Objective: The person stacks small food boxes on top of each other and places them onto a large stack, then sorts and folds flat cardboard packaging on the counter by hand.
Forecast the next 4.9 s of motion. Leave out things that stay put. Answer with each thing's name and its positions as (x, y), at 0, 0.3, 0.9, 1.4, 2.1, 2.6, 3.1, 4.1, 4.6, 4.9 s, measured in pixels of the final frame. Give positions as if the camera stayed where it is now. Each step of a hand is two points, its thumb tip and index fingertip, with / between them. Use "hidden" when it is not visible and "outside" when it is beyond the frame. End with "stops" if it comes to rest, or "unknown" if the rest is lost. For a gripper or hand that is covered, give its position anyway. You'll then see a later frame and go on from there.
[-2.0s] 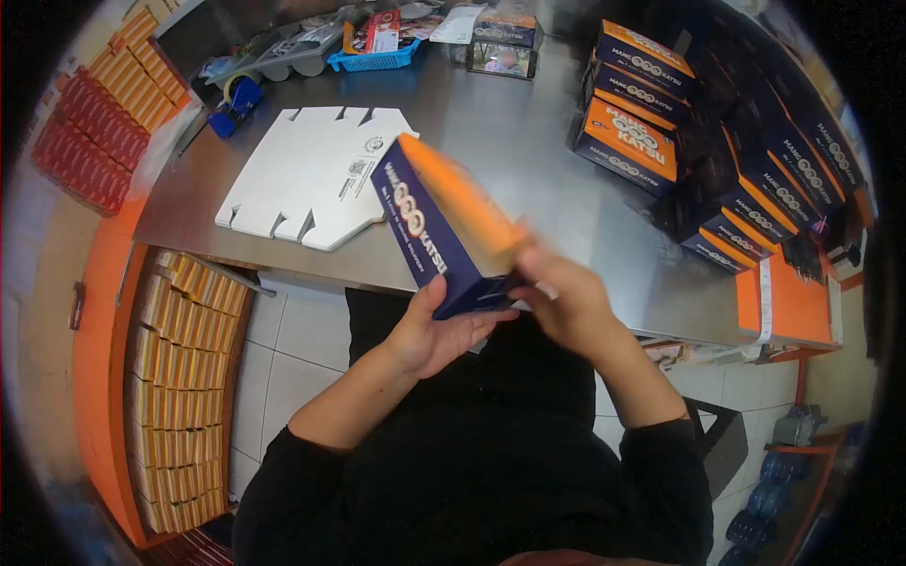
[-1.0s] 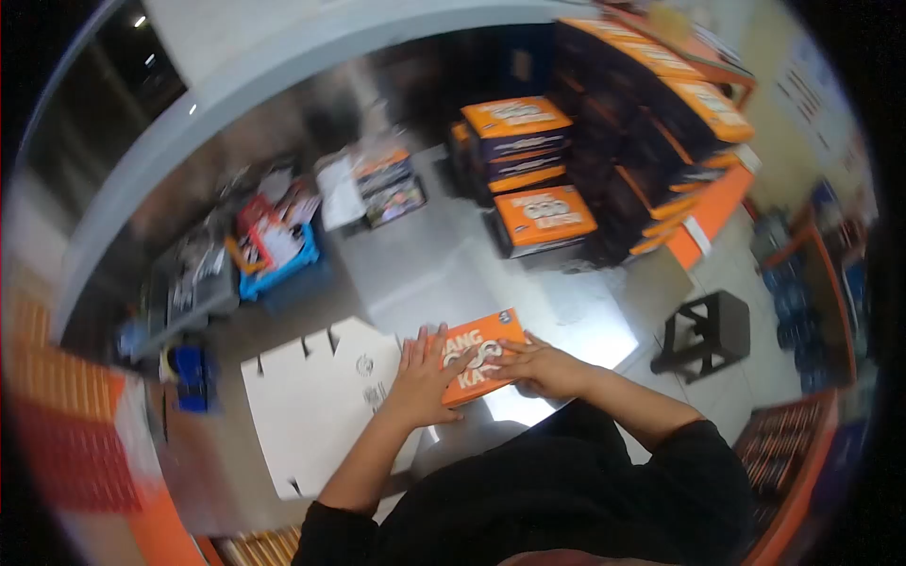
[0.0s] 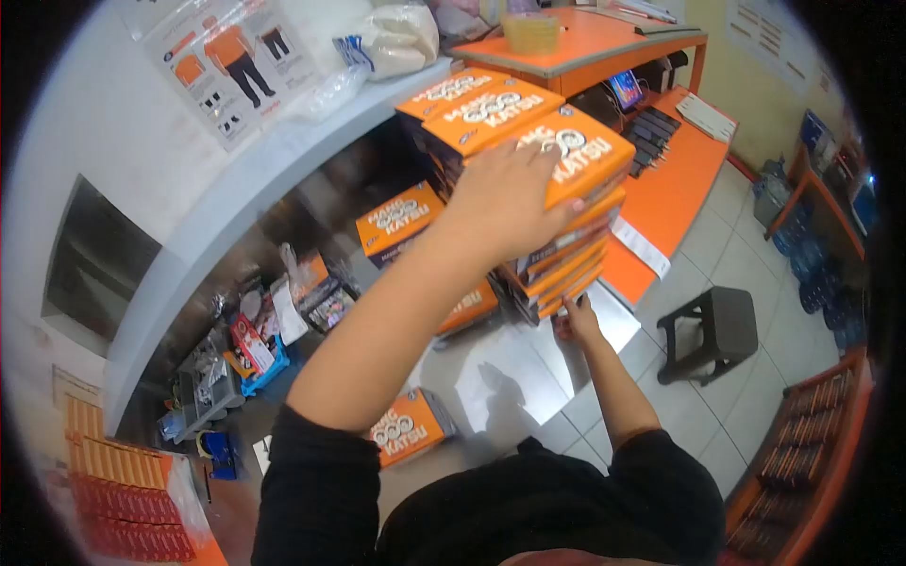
stack of six orange and navy boxes: (559, 219) (581, 209) (293, 395) outside outside outside outside outside stops
left hand: (575, 212)/(558, 157) (599, 238)/(556, 208) outside unknown
right hand: (564, 294)/(580, 290) (569, 298)/(566, 292) (332, 414)/(333, 382) (213, 529)/(189, 512) outside outside outside outside outside outside

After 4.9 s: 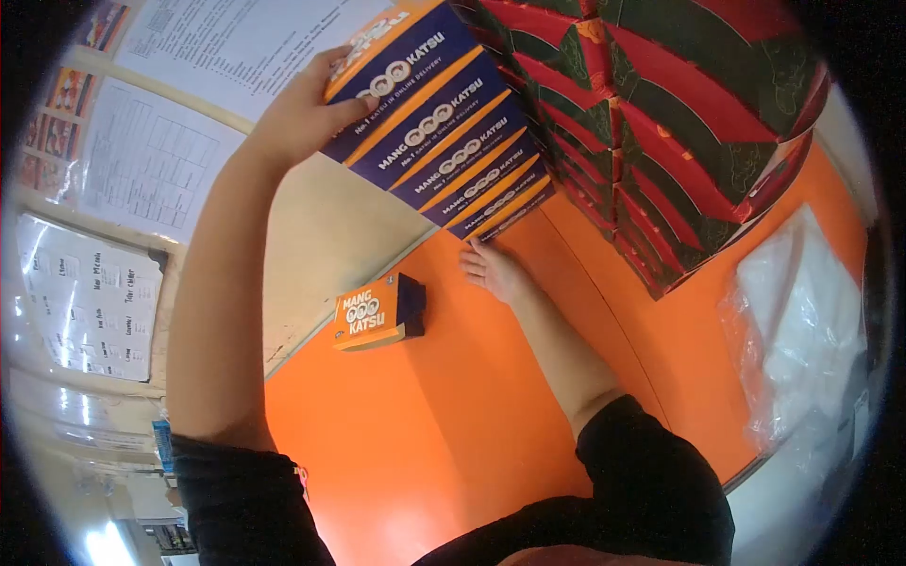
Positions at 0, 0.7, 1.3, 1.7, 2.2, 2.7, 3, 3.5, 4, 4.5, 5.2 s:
stack of six orange and navy boxes: (446, 134) (437, 127) (439, 126) (439, 123) (451, 126) (467, 147) stops
left hand: (372, 98)/(352, 54) (423, 173)/(426, 111) (441, 148)/(426, 86) (441, 140)/(433, 79) (408, 41)/outside outside/(402, 550) outside outside outside unknown
right hand: (477, 236)/(467, 241) (472, 245)/(464, 250) (469, 246)/(467, 251) (462, 251)/(459, 258) (461, 252)/(459, 262) (506, 384)/(507, 382) (537, 428)/(535, 425) outside unknown

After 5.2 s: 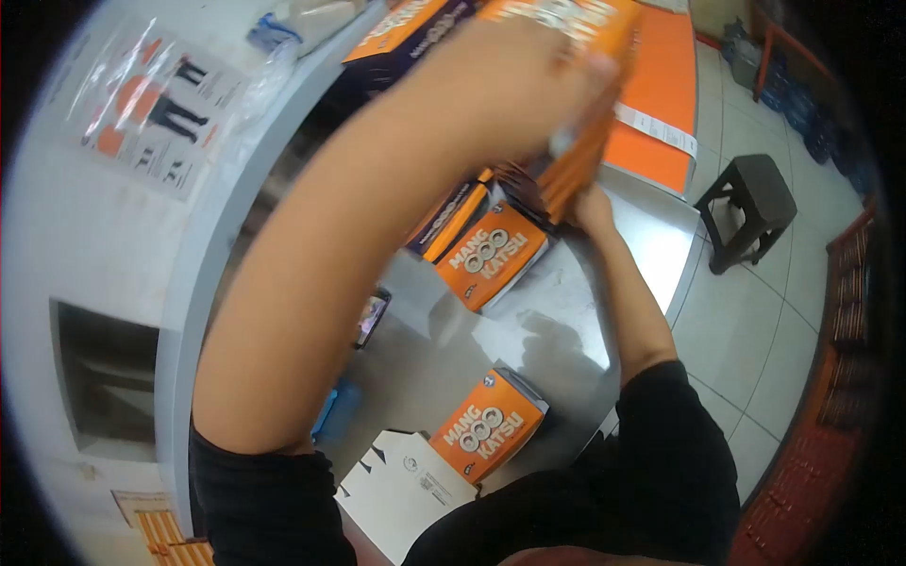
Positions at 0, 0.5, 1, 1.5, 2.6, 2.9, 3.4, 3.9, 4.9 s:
stack of four orange and navy boxes: (573, 71) (404, 361) outside outside outside outside hidden outside outside
stack of two orange and navy boxes: (559, 184) (399, 521) outside outside outside stops
right hand: (569, 195)/(576, 183) (464, 476)/(468, 442) outside outside outside outside outside outside outside

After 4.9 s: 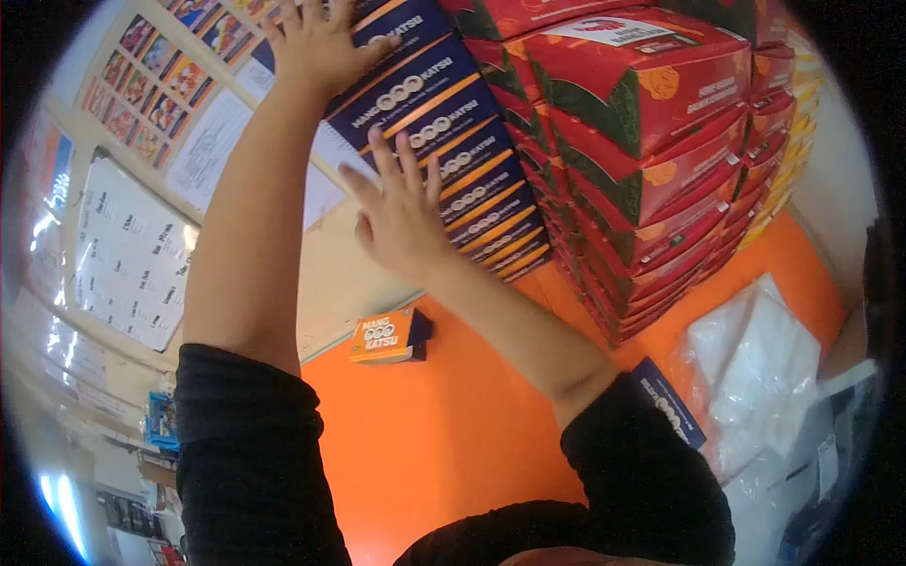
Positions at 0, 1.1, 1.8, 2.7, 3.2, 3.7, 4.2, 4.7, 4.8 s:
stack of four orange and navy boxes: (401, 78) (370, 69) stops
stack of two orange and navy boxes: (668, 403) (668, 403) (527, 313) (520, 287) stops
left hand: (387, 41)/outside (538, 378)/(526, 326) (522, 355)/(521, 312) (471, 305)/(492, 297) (470, 302)/(484, 294) (484, 544)/(473, 514) (492, 553)/(480, 528) outside unknown
right hand: (365, 218)/(347, 166) (693, 382)/(700, 367) (533, 359)/(537, 353) (546, 321)/(548, 310) (541, 342)/(548, 325) (562, 511)/(561, 502) outside outside unknown

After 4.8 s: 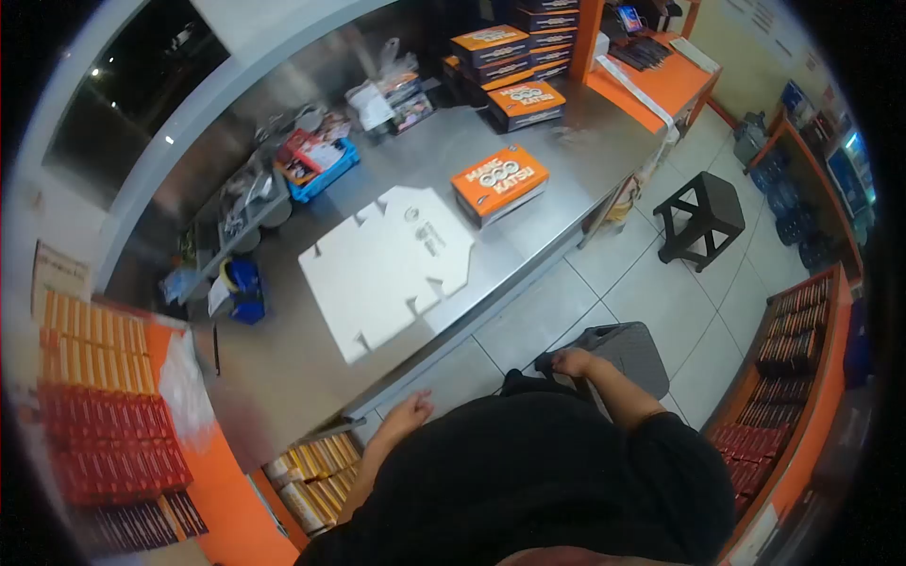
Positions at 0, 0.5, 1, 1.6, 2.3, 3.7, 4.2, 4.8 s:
stack of six orange and navy boxes: (549, 35) (549, 35) (546, 20) (560, 21) (631, 28) (251, 519) (241, 539) (241, 545)
left hand: (428, 408)/(427, 393) (397, 155)/(396, 147) outside outside (649, 46)/(625, 20) outside outside outside
right hand: (554, 366)/(556, 363) (579, 165)/(573, 166) (560, 66)/(569, 77) (552, 67)/(547, 73) (570, 70)/(573, 67) (191, 468)/(193, 456) (215, 510)/(200, 500) (208, 517)/(200, 496)

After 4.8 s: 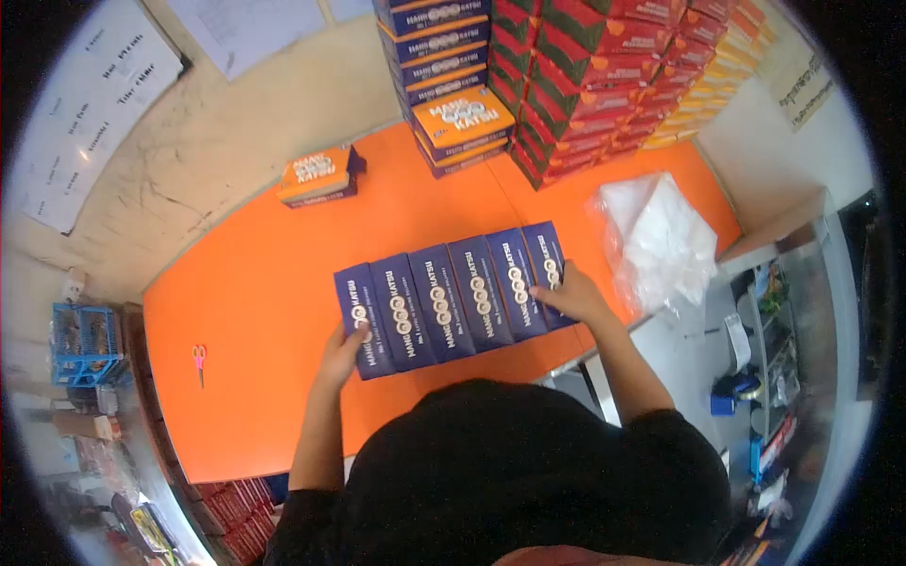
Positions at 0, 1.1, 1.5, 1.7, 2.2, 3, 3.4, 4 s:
stack of six orange and navy boxes: (456, 300) (414, 50) (415, 49) (420, 45) (412, 48) (409, 52) (422, 51) (424, 35)
left hand: (358, 320)/(361, 313) outside outside outside outside outside outside (370, 438)/(337, 420)
right hand: (536, 291)/(562, 267) (460, 123)/(470, 122) (449, 133)/(453, 122) (455, 163)/(458, 150) (486, 190)/(489, 176) unknown

